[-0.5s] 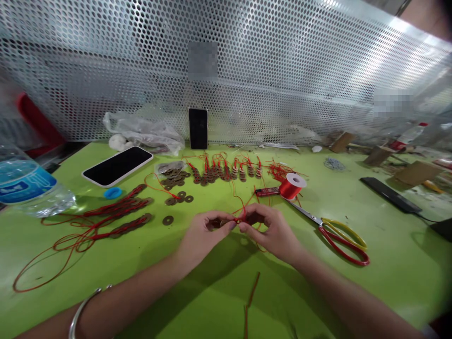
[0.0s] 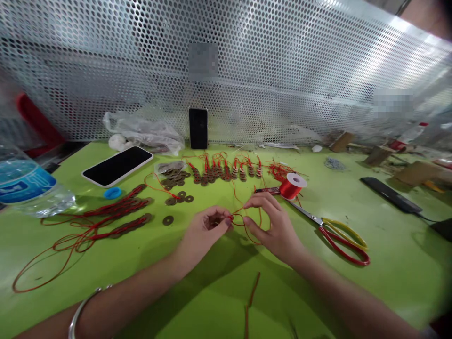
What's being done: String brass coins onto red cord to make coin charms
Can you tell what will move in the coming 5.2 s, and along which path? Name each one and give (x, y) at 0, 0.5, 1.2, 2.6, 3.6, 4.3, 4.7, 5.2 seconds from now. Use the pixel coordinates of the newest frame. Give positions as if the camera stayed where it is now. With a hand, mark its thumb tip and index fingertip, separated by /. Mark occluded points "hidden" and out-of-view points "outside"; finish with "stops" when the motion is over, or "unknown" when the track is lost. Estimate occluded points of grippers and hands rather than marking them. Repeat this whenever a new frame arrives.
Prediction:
red cord coin charm: (232, 218) (234, 219) (236, 218) (210, 199) (214, 200) (225, 209) (231, 218) (238, 224)
left hand: (236, 221)/(232, 221) (238, 223)/(235, 224) (238, 221)/(233, 222) (213, 195)/(209, 200) (216, 198)/(212, 203) (224, 208)/(220, 211) (229, 220)/(231, 224) (239, 226)/(234, 230)
right hand: (246, 218)/(246, 212) (242, 220)/(235, 217) (243, 222)/(238, 216) outside/(296, 333) (230, 289)/(232, 286) (233, 222)/(235, 211) (232, 222)/(228, 214) (278, 180)/(277, 182)

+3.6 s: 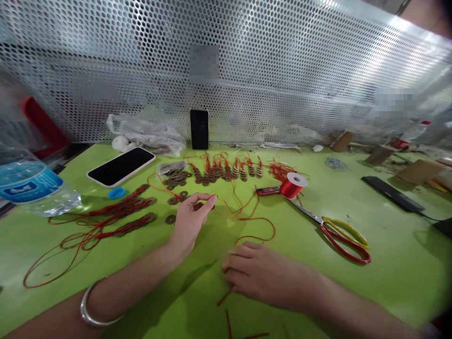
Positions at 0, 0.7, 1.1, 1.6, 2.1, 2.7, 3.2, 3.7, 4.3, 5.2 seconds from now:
red cord coin charm: (215, 200) (226, 208) (232, 216) (239, 222) (244, 231) (247, 249) (247, 245) (239, 223) (241, 223) (244, 226)
left hand: (217, 197)/(213, 202) (225, 207)/(221, 210) (231, 219)/(232, 222) (240, 225)/(235, 229) (246, 234)/(240, 235) (250, 255)/(244, 253) (254, 254)/(246, 252) (244, 226)/(239, 227) (244, 225)/(239, 223) (248, 234)/(243, 231)
right hand: (232, 286)/(233, 283) (234, 220)/(236, 210) (233, 221)/(229, 213) (278, 179)/(277, 181) (336, 144)/(335, 145) (330, 83)/(331, 85) (299, 108)/(299, 104) (242, 223)/(240, 225) (241, 224)/(240, 230) (243, 216)/(243, 224)

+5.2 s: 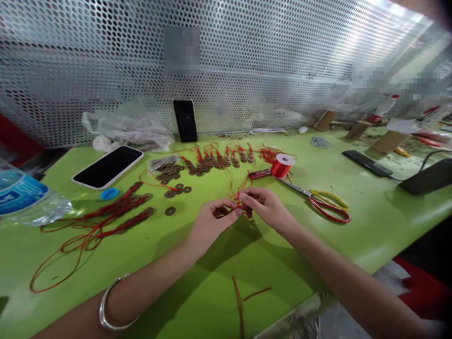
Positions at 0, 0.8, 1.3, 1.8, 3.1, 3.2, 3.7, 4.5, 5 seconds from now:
red cord coin charm: (240, 206) (243, 210) (236, 203) (238, 206) (232, 200) (230, 198) (235, 203) stops
left hand: (244, 212)/(239, 211) (246, 214)/(242, 215) (236, 205)/(234, 206) (238, 208)/(237, 209) (234, 199)/(230, 202) (232, 199)/(229, 202) (236, 206)/(237, 204) stops
right hand: (238, 197)/(238, 205) (243, 193)/(246, 199) (238, 208)/(237, 205) (239, 203)/(240, 207) (245, 209)/(252, 213) (245, 211)/(252, 215) (245, 207)/(243, 202) (242, 217)/(233, 202) (238, 217)/(230, 198)

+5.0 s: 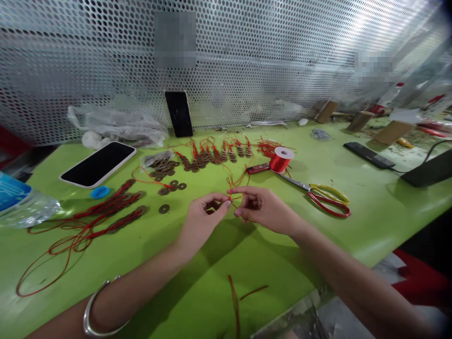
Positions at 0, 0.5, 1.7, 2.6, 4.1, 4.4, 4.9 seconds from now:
red cord coin charm: (230, 201) (235, 204) (232, 203) (233, 199) (214, 188) (205, 184) (206, 186)
left hand: (231, 203)/(231, 203) (236, 207)/(233, 208) (230, 207)/(233, 207) (238, 202)/(237, 203) (217, 188)/(214, 188) (207, 181)/(205, 182) (209, 183)/(207, 184)
right hand: (234, 215)/(225, 195) (234, 206)/(233, 207) (233, 200)/(235, 205) (237, 198)/(238, 201) (232, 224)/(229, 224) (275, 296)/(264, 300) (250, 248)/(247, 243)

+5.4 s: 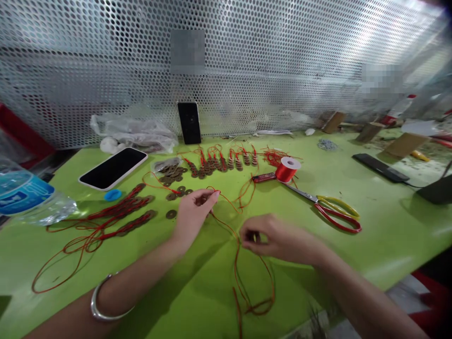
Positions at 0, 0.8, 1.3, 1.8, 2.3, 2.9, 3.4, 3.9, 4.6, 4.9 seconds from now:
red cord coin charm: (217, 196) (233, 209) (232, 212) (239, 217) (256, 240) (250, 230) (234, 212) (240, 215) (244, 222) (248, 226)
left hand: (220, 194)/(218, 196) (231, 212)/(234, 213) (232, 216)/(235, 219) (239, 221)/(241, 224) (256, 249)/(255, 250) (259, 237)/(252, 238) (243, 212)/(239, 218) (243, 218)/(242, 222) (249, 226)/(246, 229) (254, 231)/(249, 235)
right hand: (246, 245)/(246, 250) (234, 214)/(228, 202) (234, 215)/(230, 210) (244, 198)/(245, 199) (300, 120)/(295, 126) (263, 134)/(266, 124) (232, 213)/(232, 210) (238, 209)/(230, 211) (241, 211)/(237, 212) (242, 201)/(238, 202)

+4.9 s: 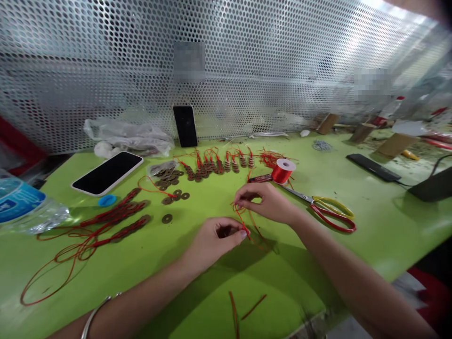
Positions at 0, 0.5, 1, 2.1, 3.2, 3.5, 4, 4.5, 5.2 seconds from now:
red cord coin charm: (245, 229) (243, 225) (240, 221) (248, 236) (223, 206) (223, 206) (229, 210) stops
left hand: (251, 234)/(247, 238) (248, 228)/(244, 232) (246, 224)/(244, 225) (253, 241)/(252, 248) (225, 205)/(223, 210) (226, 207)/(225, 212) (234, 215)/(232, 217) (236, 216)/(233, 216) (234, 211)/(231, 216)
right hand: (239, 204)/(235, 205) (251, 200)/(245, 207) (240, 218)/(239, 219) (249, 191)/(247, 189) (246, 216)/(248, 220) (251, 215)/(254, 220) (238, 208)/(232, 205) (234, 209)/(229, 207) (234, 212)/(232, 209)

